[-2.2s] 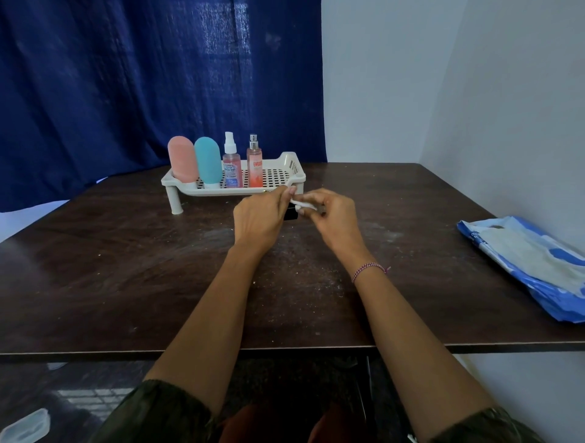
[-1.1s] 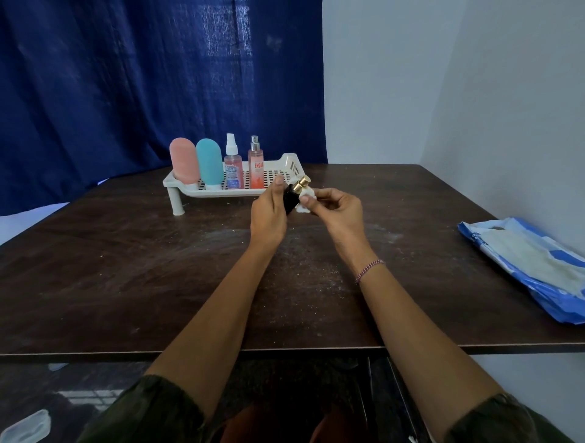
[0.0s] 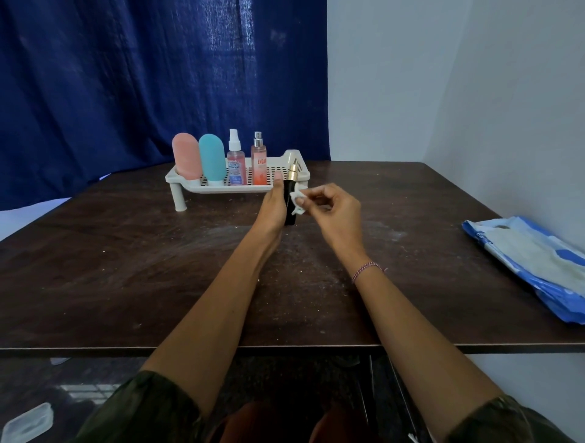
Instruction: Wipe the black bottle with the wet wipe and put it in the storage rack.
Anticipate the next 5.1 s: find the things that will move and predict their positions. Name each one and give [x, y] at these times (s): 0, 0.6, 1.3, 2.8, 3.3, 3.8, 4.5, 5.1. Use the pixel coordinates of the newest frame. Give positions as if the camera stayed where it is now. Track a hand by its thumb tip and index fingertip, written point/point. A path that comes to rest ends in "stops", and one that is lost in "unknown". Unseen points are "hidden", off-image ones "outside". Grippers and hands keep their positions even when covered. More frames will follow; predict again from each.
black spray bottle with gold top: [290, 196] [269, 195] [279, 194] [275, 188] [262, 184] [277, 184] [281, 149] [283, 163]
white wet wipe: [297, 202] [295, 195] [295, 197] [294, 199] [294, 215] [296, 243] stops
left hand: [276, 174]/[296, 182] [263, 170]/[284, 174] [266, 172]/[296, 186] [256, 168]/[285, 184] [251, 168]/[262, 181] [277, 171]/[279, 172] [272, 160]/[275, 159] [263, 167]/[272, 166]
right hand: [295, 203]/[298, 196] [294, 200]/[298, 190] [290, 202]/[292, 195] [290, 208]/[296, 197] [293, 213]/[287, 206] [283, 215]/[294, 198] [286, 162]/[290, 148] [287, 166]/[291, 156]

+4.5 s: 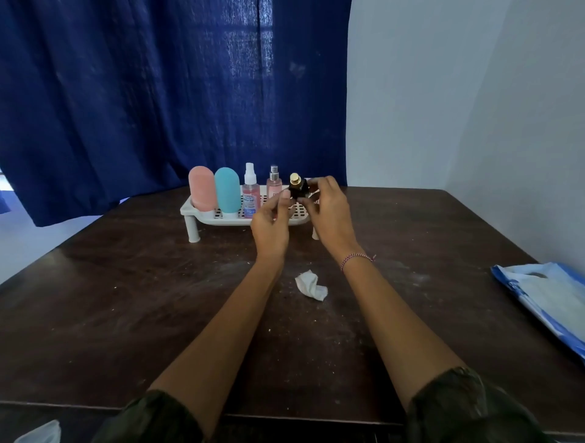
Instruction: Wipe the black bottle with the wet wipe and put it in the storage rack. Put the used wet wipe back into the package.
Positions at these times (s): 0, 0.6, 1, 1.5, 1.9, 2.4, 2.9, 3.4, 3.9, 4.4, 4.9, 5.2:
black spray bottle with gold top: [298, 187] [299, 197] stops
white wet wipe: [311, 286] [311, 286] [311, 286] [311, 286] [311, 286] [311, 286] [311, 286] [311, 286] [307, 279] [317, 269] [323, 271] [359, 284]
left hand: [288, 197]/[291, 195] [279, 202]/[288, 199] [279, 203]/[286, 202] [283, 205]/[290, 206] [284, 205]/[291, 208] [286, 206]/[293, 209] [280, 204]/[281, 198] [281, 212]/[283, 202] [289, 241]/[292, 234] [315, 266]/[314, 262] [323, 272]/[314, 265] [348, 273]/[345, 263]
right hand: [303, 198]/[307, 184] [303, 200]/[307, 188] [306, 203]/[304, 193] [304, 205]/[302, 200] [304, 207]/[303, 200] [305, 205]/[308, 192] [304, 204]/[309, 185] [313, 206]/[318, 192] [301, 284]/[311, 270] [323, 260]/[328, 260] [333, 255]/[331, 258] [365, 273]/[358, 266]

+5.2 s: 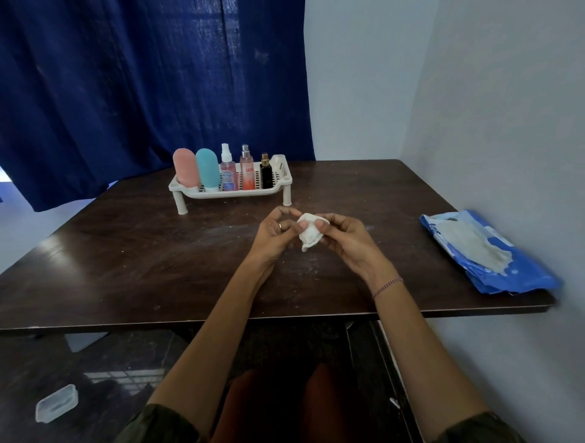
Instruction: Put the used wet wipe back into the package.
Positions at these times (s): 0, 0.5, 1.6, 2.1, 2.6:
white wet wipe: [312, 230] [352, 219] [387, 231] [401, 236] [424, 221]
left hand: [305, 224]/[302, 216] [340, 216]/[338, 216] [382, 212]/[368, 199] [393, 227]/[393, 217] [426, 237]/[422, 227]
right hand: [315, 221]/[311, 217] [370, 209]/[368, 208] [393, 232]/[387, 211] [417, 220]/[411, 211] [447, 221]/[434, 213]

